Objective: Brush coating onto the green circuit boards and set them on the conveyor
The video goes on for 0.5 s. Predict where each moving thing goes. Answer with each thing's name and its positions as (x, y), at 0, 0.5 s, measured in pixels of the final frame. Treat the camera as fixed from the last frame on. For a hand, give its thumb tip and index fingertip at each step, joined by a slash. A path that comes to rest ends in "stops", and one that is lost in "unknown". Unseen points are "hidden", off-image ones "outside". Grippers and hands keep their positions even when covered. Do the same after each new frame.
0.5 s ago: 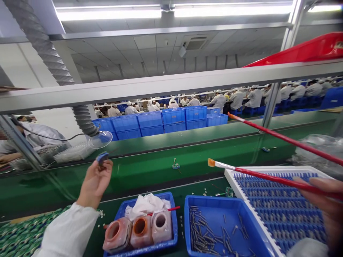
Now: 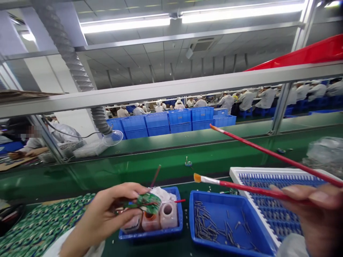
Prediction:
green circuit board with wires: (147, 203) (173, 226)
left hand: (136, 208)/(135, 197) (162, 218)/(167, 215)

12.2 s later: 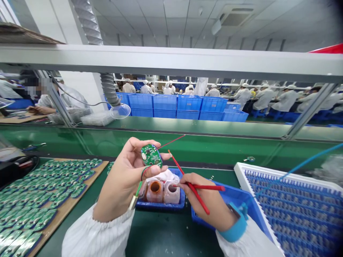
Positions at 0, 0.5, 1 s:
pair of red-handled brushes: (193, 187) (248, 190) (261, 163)
green circuit board with wires: (152, 156) (155, 157) (158, 150)
left hand: (166, 166)/(146, 150) (167, 167)/(160, 147) (164, 155)/(160, 138)
right hand: (184, 184)/(179, 187) (217, 180)/(216, 181) (246, 155)/(246, 157)

